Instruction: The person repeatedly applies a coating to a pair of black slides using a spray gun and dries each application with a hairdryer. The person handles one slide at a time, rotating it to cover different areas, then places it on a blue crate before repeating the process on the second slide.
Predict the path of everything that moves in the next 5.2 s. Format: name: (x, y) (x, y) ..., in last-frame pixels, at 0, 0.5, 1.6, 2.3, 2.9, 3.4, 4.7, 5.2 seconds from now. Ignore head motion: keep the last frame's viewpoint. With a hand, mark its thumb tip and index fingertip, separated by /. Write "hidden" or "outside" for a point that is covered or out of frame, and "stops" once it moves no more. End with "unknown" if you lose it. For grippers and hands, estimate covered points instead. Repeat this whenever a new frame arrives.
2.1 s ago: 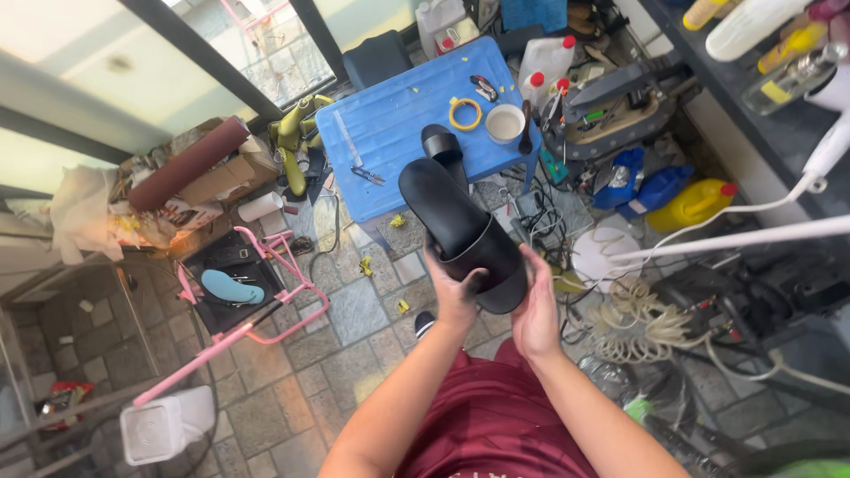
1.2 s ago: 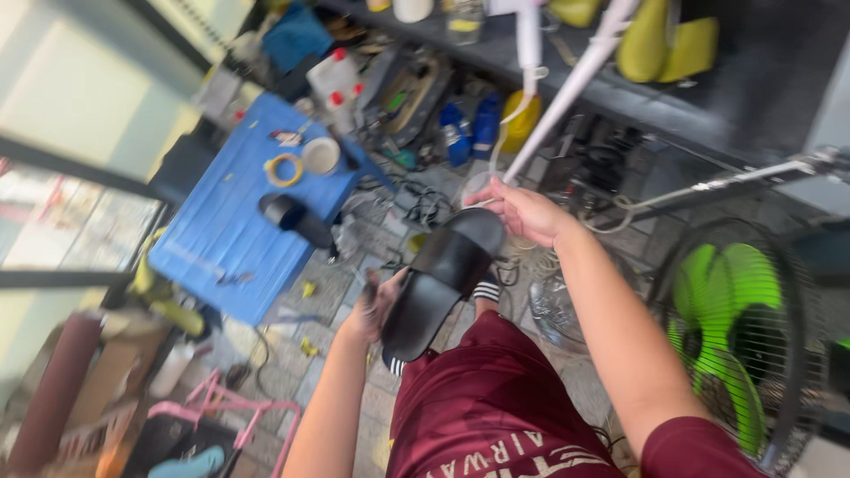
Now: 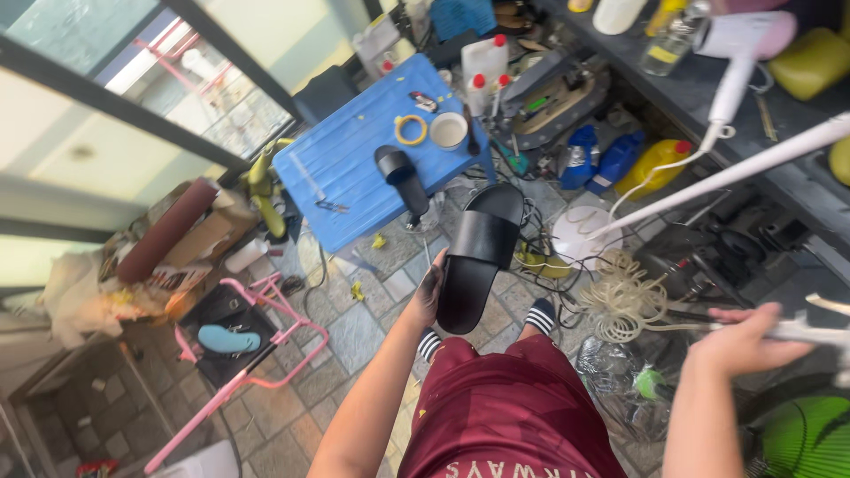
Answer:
black slide sandal: (478, 255) (425, 248) (408, 250) (409, 250) (406, 251) (406, 253) (408, 254) (416, 259)
metal spray gun: (810, 333) (529, 217) (393, 217) (383, 214) (399, 213) (389, 220) (408, 216) (397, 224)
left hand: (428, 268)/(458, 245) (396, 275)/(412, 239) (388, 279)/(395, 241) (396, 283)/(372, 239) (395, 284)/(367, 240) (394, 285)/(368, 242) (396, 286)/(368, 243) (403, 291)/(380, 248)
right hand: (762, 307)/(799, 313) (545, 234)/(531, 237) (443, 221)/(441, 235) (445, 213)/(447, 235) (449, 217)/(453, 233) (442, 219)/(446, 238) (455, 218)/(468, 248) (452, 223)/(456, 245)

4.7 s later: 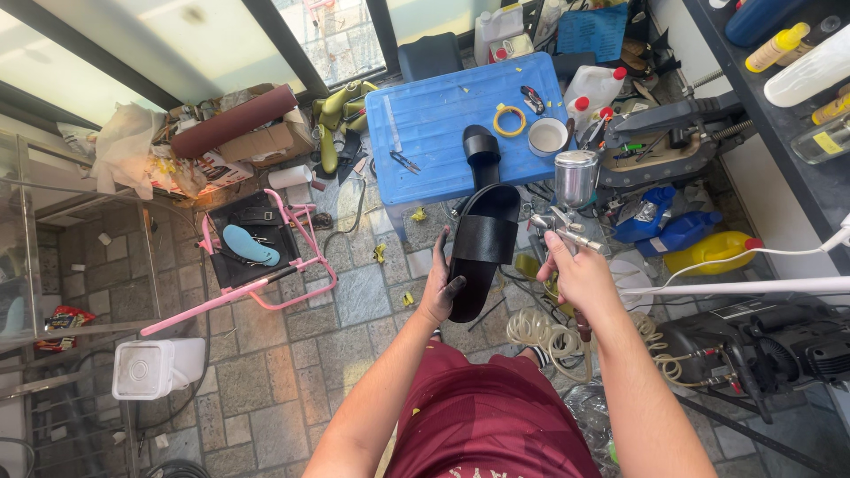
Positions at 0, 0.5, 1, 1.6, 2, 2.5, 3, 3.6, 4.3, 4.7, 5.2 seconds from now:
black slide sandal: (482, 251) (487, 258) (473, 225) (479, 222) (479, 223) (477, 224) (476, 223) (475, 222) (478, 225) stops
metal spray gun: (567, 218) (552, 220) (538, 247) (528, 236) stops
left hand: (465, 277)/(443, 226) (469, 285)/(451, 235) (452, 236)/(461, 219) (461, 235)/(468, 218) (457, 235)/(471, 220) (454, 231)/(469, 218) (452, 232)/(469, 218) (451, 232)/(471, 221) stops
right hand: (549, 234)/(546, 267) (543, 238)/(535, 260) (518, 272)/(517, 268) (507, 253)/(509, 268) (505, 249)/(504, 263) (504, 245)/(510, 252) (504, 245)/(510, 258) (500, 243)/(498, 263) (501, 240)/(504, 261) (506, 242)/(510, 252) (506, 242)/(509, 259)

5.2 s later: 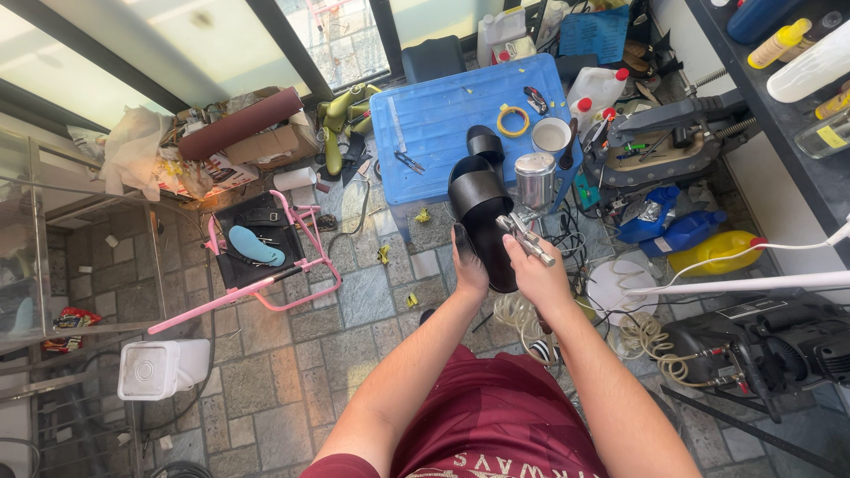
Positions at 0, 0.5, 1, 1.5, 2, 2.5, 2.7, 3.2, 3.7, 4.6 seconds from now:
metal spray gun: (527, 224) (524, 225) (521, 222) (524, 226) (533, 231) (537, 226) (530, 225) (530, 232) (545, 238) (543, 236)
right hand: (507, 237)/(510, 254) (504, 235)/(507, 253) (505, 236)/(508, 244) (503, 239)/(506, 252) (513, 242)/(518, 269) (515, 237)/(522, 251) (511, 237)/(521, 253) (509, 245)/(520, 275) (521, 252)/(526, 268) (521, 250)/(530, 275)

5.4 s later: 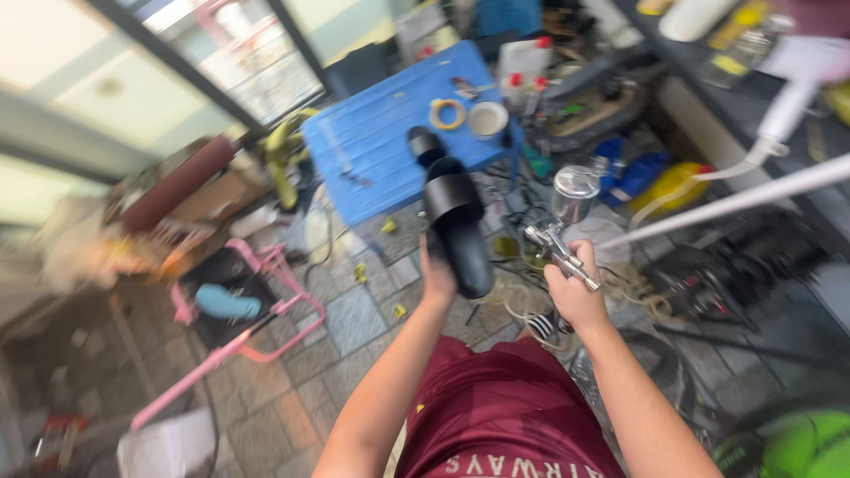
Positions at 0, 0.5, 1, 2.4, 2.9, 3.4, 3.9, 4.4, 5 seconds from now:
black slide sandal: (457, 226) (461, 267) (480, 266) (473, 279) (429, 278) (407, 286) (400, 290) (393, 277) (399, 262)
metal spray gun: (564, 239) (823, 322) outside hidden hidden hidden hidden hidden hidden
pink and white hair dryer: (801, 73) (801, 73) (801, 73) (769, 89) (666, 147) (471, 225) (411, 208) stops
left hand: (429, 238)/(445, 223) (433, 259)/(450, 252) (452, 257)/(469, 253) (421, 281)/(452, 259) (372, 277)/(411, 259) (363, 291)/(400, 261) (349, 289)/(389, 263) (365, 300)/(377, 237) (372, 300)/(373, 242)
right hand: (551, 264)/(561, 254) (770, 315)/(762, 316) outside (711, 136)/(754, 108) (670, 205)/(699, 186) (528, 228)/(526, 204) (486, 217)/(490, 193) (484, 210)/(491, 188) (471, 230)/(482, 209)

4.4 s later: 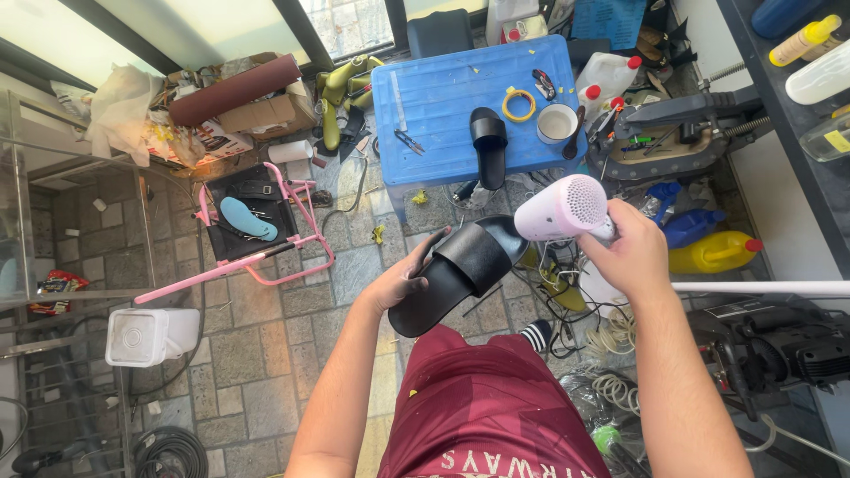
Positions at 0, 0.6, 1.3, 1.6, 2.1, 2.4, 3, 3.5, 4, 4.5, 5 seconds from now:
black slide sandal: (458, 274) (467, 260) stops
pink and white hair dryer: (563, 212) (567, 219) (552, 208) (546, 206) (537, 205) (534, 203) (541, 200) (537, 200) (528, 201) (519, 203) (540, 202)
left hand: (431, 291)/(447, 227) (437, 293)/(439, 230) (446, 289)/(445, 233) (448, 286)/(443, 233) (453, 284)/(443, 233) (454, 280)/(442, 233) (452, 279)/(440, 232) (455, 279)/(442, 234) (457, 280)/(444, 234) (455, 279)/(443, 233) (448, 276)/(441, 233)
right hand: (577, 233)/(592, 212) (558, 250)/(575, 231) (540, 241)/(555, 222) (533, 238)/(549, 222) (524, 238)/(536, 222) (523, 236)/(536, 222) (528, 232)/(541, 220) (525, 234)/(538, 223) (520, 234)/(534, 217) (514, 239)/(530, 223) (528, 233)/(545, 219)

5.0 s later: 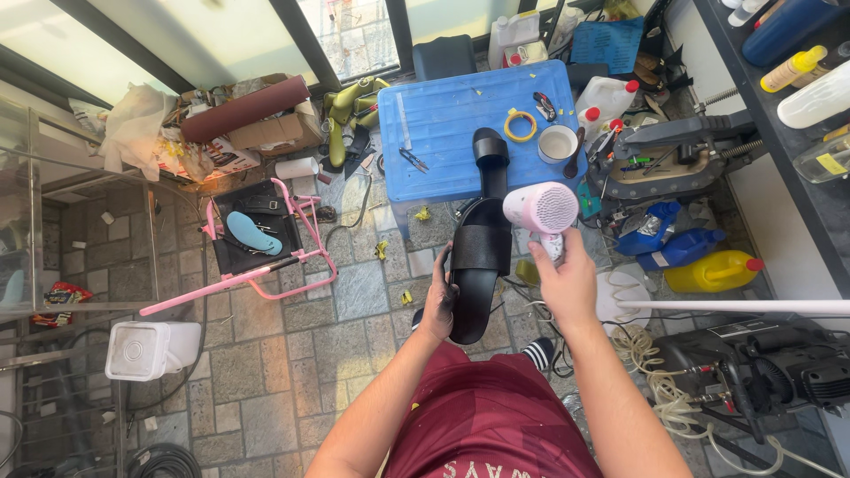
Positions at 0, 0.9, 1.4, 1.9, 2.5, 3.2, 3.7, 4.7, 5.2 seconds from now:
black slide sandal: (478, 270) (479, 279) (483, 268) (485, 275) (484, 274) (481, 273) (481, 275) (471, 252) (474, 252)
pink and white hair dryer: (542, 211) (561, 226) (574, 216) (575, 214) (566, 219) (571, 219) (566, 217) (496, 283) (492, 284)
left hand: (454, 286)/(447, 244) (438, 290)/(456, 246) (430, 271)/(459, 238) (442, 284)/(461, 242) (442, 285)/(461, 242) (441, 283)/(457, 242) (440, 281)/(458, 242) (431, 259)/(443, 228) (434, 261)/(446, 230)
right hand: (532, 245)/(550, 231) (570, 256)/(582, 233) (577, 247)/(590, 220) (580, 246)/(591, 223) (575, 248)/(586, 228) (571, 245)/(572, 238) (574, 243)/(571, 237) (509, 306)/(513, 282) (506, 307)/(510, 284)

